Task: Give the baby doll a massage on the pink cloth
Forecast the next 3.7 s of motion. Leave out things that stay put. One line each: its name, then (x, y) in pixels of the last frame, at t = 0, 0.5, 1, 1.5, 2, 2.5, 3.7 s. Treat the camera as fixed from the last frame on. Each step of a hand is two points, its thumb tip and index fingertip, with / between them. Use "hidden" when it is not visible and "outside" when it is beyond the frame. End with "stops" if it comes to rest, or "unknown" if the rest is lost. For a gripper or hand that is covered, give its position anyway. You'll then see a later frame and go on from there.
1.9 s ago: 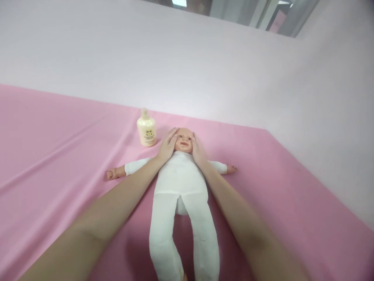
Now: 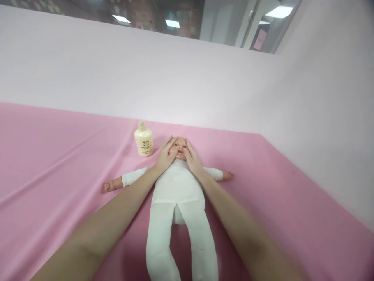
baby doll in white outfit: (178, 194) (179, 195) (180, 187) (182, 183) (184, 184) (185, 184) (179, 179)
left hand: (178, 147)/(177, 137) (170, 145)/(174, 137) (171, 147)/(173, 139) (178, 153)/(178, 145) unknown
right hand: (184, 147)/(186, 138) (191, 145)/(188, 140) (181, 158)/(189, 142) (165, 138)/(165, 124) unknown

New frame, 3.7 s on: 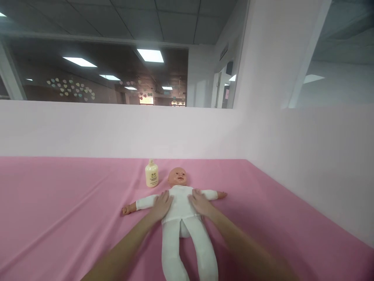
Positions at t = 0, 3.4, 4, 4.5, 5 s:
baby doll in white outfit: (181, 213) (184, 230) stops

